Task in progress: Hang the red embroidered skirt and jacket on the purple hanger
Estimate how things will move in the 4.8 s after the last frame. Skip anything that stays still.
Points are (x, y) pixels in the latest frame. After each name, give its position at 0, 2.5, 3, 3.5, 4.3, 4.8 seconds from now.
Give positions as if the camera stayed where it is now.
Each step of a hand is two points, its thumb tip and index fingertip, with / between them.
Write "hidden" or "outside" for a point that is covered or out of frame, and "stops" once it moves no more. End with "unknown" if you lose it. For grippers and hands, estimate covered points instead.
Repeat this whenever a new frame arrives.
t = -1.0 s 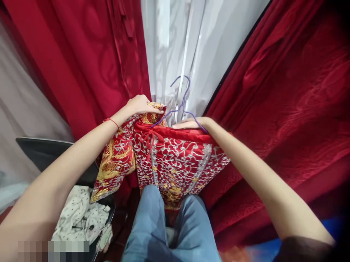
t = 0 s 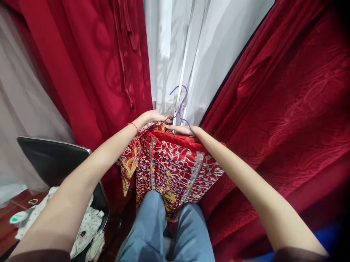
red and gold embroidered jacket: (132, 149) (140, 154) (137, 148) (154, 125) (167, 124) (165, 128)
left hand: (170, 123)/(161, 122) (154, 122)/(150, 113) (151, 120)/(152, 121) (146, 122)/(145, 116) (146, 111)/(149, 108) (135, 121)/(139, 115)
right hand: (163, 128)/(169, 138) (176, 135)/(174, 133) unknown

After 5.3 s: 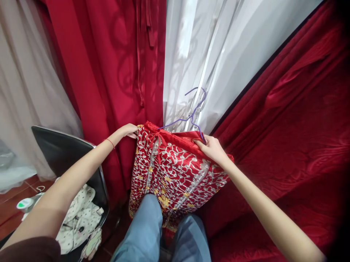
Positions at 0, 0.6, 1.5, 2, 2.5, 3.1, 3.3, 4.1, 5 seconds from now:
red and gold embroidered jacket: (172, 137) (172, 128) (177, 129) (174, 137) (172, 138) (164, 137) (169, 142) (158, 147) (156, 147)
left hand: (144, 126)/(141, 128) (133, 99)/(129, 108) (142, 121)/(135, 123) (128, 150)/(126, 145) (124, 153)/(127, 149) (92, 163)/(87, 167) (126, 180)/(119, 184) (223, 144)/(213, 142) (222, 146)/(211, 140)
right hand: (195, 140)/(197, 145) (208, 124)/(207, 129) unknown

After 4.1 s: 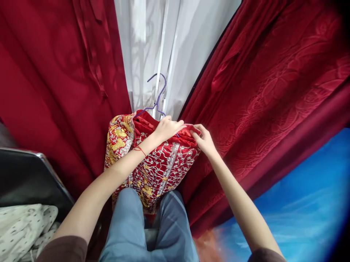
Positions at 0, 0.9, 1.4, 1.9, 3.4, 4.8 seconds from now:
red and gold embroidered jacket: (129, 140) (127, 140) (128, 136) (127, 140) (159, 124) (145, 148)
left hand: (186, 125)/(179, 126) (185, 128)/(177, 124) (183, 130)/(178, 126) (181, 129)/(176, 127) (121, 101)/(119, 109) (154, 164)/(156, 166)
right hand: (192, 131)/(192, 130) (191, 155)/(192, 152) (187, 152)/(185, 157) (185, 148)/(182, 156) (200, 112)/(197, 124) (163, 152)/(162, 160)

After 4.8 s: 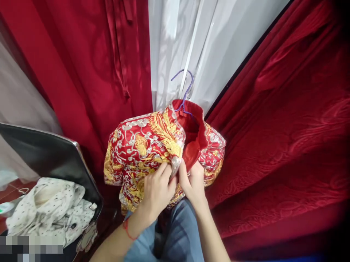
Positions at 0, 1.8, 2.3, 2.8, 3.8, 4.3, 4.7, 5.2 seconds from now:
left hand: (169, 171)/(171, 173) (138, 184)/(142, 184) (145, 193)/(146, 190) unknown
right hand: (181, 160)/(178, 169) (167, 194)/(164, 198) (173, 190)/(171, 184) (166, 189)/(170, 184) (156, 197)/(157, 198) (155, 197)/(157, 200) (158, 195)/(160, 202) (158, 194)/(158, 198)

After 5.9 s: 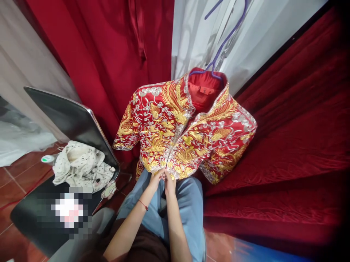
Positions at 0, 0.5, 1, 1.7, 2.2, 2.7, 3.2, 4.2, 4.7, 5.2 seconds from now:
left hand: (165, 169)/(163, 169) (167, 172)/(165, 174) (169, 173)/(167, 169) (170, 174)/(170, 170) (166, 172)/(165, 171) (167, 170)/(165, 169) (170, 159)/(167, 161) (183, 108)/(194, 94) (185, 104)/(184, 91) (188, 92)/(184, 84)

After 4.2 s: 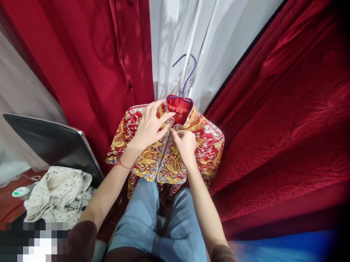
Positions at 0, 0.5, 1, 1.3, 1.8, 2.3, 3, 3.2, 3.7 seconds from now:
left hand: (167, 124)/(174, 114) (168, 121)/(166, 111) (170, 113)/(166, 107) (152, 114)/(145, 97) (139, 107)/(136, 112) (138, 116)/(133, 122) unknown
right hand: (170, 127)/(172, 138) (184, 126)/(186, 115) (195, 112)/(197, 113) (199, 135)/(206, 115) (214, 128)/(215, 134) (211, 145)/(217, 141) (225, 168)/(231, 164) (220, 164)/(224, 161) (184, 143)/(183, 143)

